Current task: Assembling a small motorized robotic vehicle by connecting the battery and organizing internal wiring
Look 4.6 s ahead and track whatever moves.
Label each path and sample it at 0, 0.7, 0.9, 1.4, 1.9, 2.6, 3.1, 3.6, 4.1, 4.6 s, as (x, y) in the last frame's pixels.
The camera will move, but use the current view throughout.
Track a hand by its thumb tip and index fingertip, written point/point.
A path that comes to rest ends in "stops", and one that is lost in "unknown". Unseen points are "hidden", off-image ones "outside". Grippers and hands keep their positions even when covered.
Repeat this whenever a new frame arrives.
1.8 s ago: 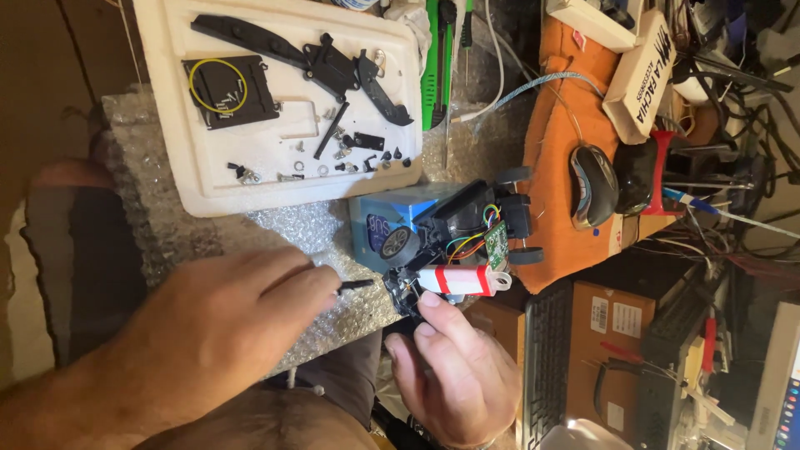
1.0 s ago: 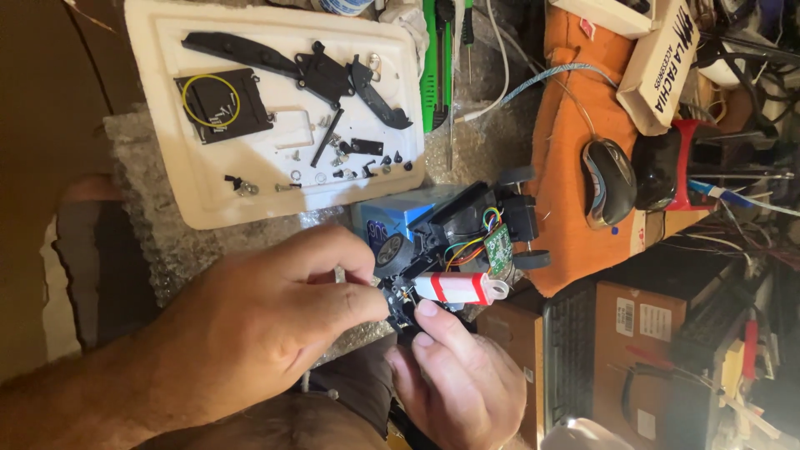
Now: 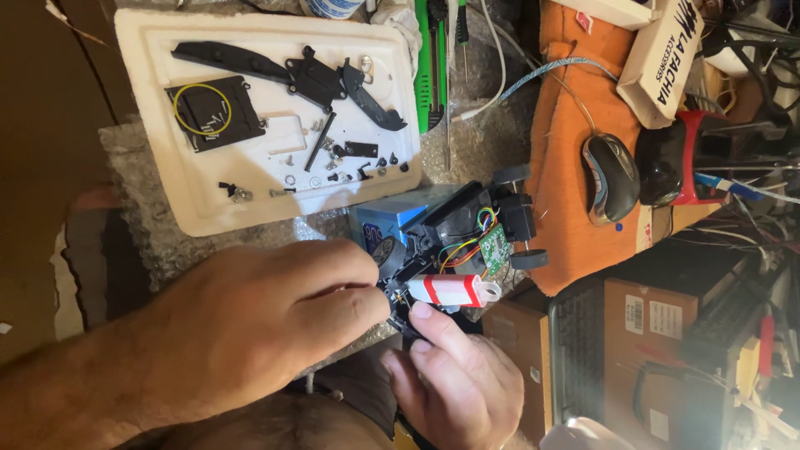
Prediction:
black plastic link bar: (345, 288) (369, 270) (380, 277) (408, 295) (375, 349) (397, 324) (394, 322) (390, 323) (390, 331) hidden
left hand: (353, 317)/(351, 322) (375, 289)/(341, 306) (372, 287)/(333, 294) (373, 259)/(369, 272) (336, 331)/(356, 320) (402, 282)/(394, 263) (395, 273)/(373, 270) (393, 284)/(376, 276) (394, 303)/(353, 294) (416, 314)/(329, 311)
right hand: (385, 356)/(421, 350) (385, 358)/(425, 355) (385, 355)/(429, 353) (380, 361)/(448, 347) (388, 362)/(445, 344) (388, 363)/(463, 337) (388, 363)/(448, 324) (388, 368)/(467, 346) (382, 362)/(447, 345) (376, 360)/(429, 356)

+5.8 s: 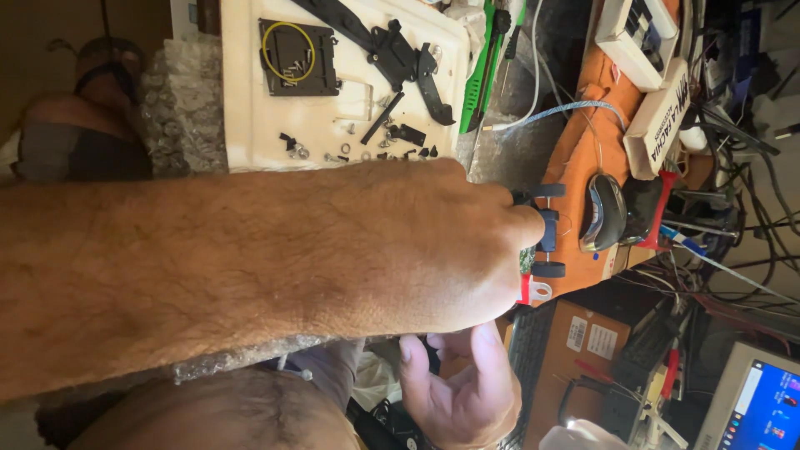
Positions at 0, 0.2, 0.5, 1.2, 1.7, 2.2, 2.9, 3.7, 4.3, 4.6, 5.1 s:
left hand: (481, 289)/(430, 275) (469, 290)/(393, 284) (358, 299)/(333, 323) (381, 346)/(373, 318) (375, 327)/(373, 306) (374, 328)/(378, 310) (371, 325)/(379, 303) (385, 359)/(379, 314) (370, 328)/(375, 314) (403, 306)/(390, 316) (400, 313)/(392, 323)
right hand: (407, 349)/(485, 321) (416, 344)/(493, 332) (440, 347)/(476, 330) (439, 332)/(471, 331) (433, 333)/(471, 324) (439, 333)/(475, 324) (439, 336)/(479, 326) (466, 298)/(492, 311) (463, 317)/(492, 316) (449, 321)/(495, 316) (460, 301)/(491, 299)

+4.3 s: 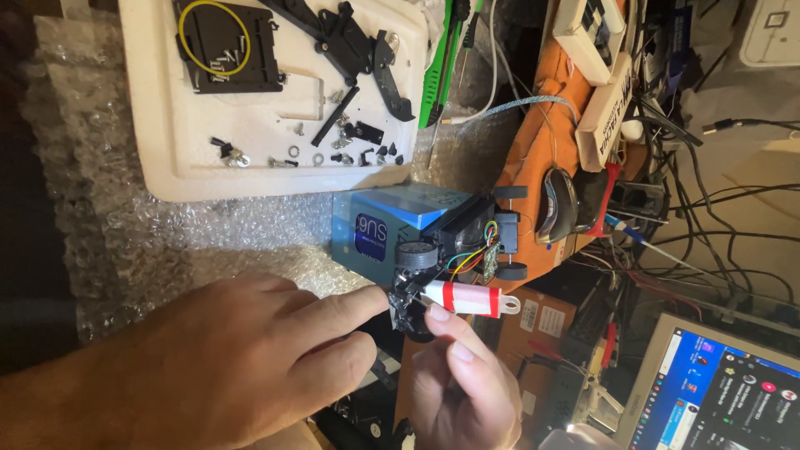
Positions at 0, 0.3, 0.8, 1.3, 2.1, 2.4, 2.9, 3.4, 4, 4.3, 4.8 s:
black plastic link bar: hidden (394, 381) (395, 380) (395, 382) (398, 379) (398, 379) (399, 385) (397, 386) (405, 310) (403, 305) (351, 301)
left hand: (334, 379)/(338, 362) (370, 356)/(356, 369) (367, 363)/(358, 374) (364, 364)/(356, 376) (367, 367)/(362, 374) (364, 368)/(356, 376) (365, 366)/(355, 383) (366, 367)/(361, 374) (369, 293)/(376, 286) (360, 282)/(380, 272) (374, 321)/(367, 309)
right hand: (430, 346)/(461, 352) (415, 350)/(464, 351) (427, 328)/(460, 334) (424, 345)/(459, 352) (442, 337)/(445, 304) (442, 337)/(437, 311) (431, 338)/(436, 314) (427, 328)/(435, 309) (426, 323)/(434, 302) (420, 329)/(436, 305) (419, 324)/(433, 306)

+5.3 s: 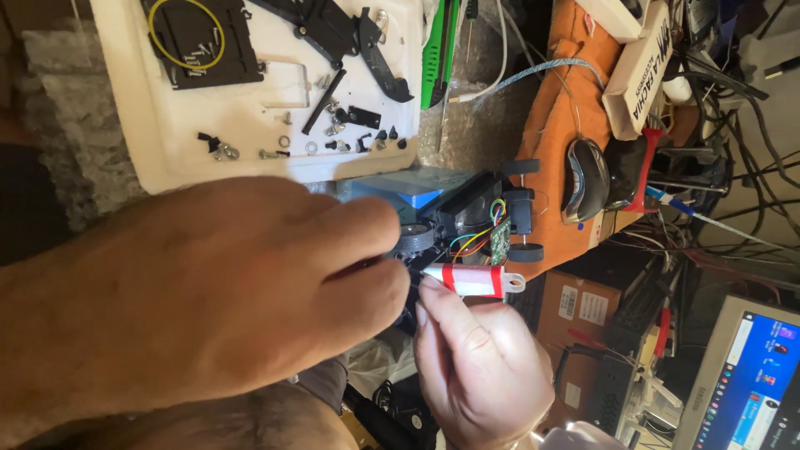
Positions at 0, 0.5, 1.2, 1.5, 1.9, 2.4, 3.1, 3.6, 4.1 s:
black plastic link bar: (356, 266) (337, 278) (396, 356) (411, 376) (441, 362) (429, 368) (424, 352) (424, 328) (417, 331)
left hand: (355, 290)/(356, 284) (349, 302)/(323, 304) (373, 393)/(376, 392) (402, 402)/(411, 361) (442, 301)/(438, 296) (431, 288)/(390, 297) (415, 271)/(388, 294) (405, 268)/(401, 290) (426, 281)/(425, 291)
right hand: (427, 309)/(434, 281) (435, 326)/(440, 279) (385, 395)/(404, 383) (408, 387)/(428, 378) (444, 371)/(466, 365) (435, 380)/(452, 372) (426, 365)/(448, 355) (427, 348)/(449, 344) (430, 353)/(439, 351)

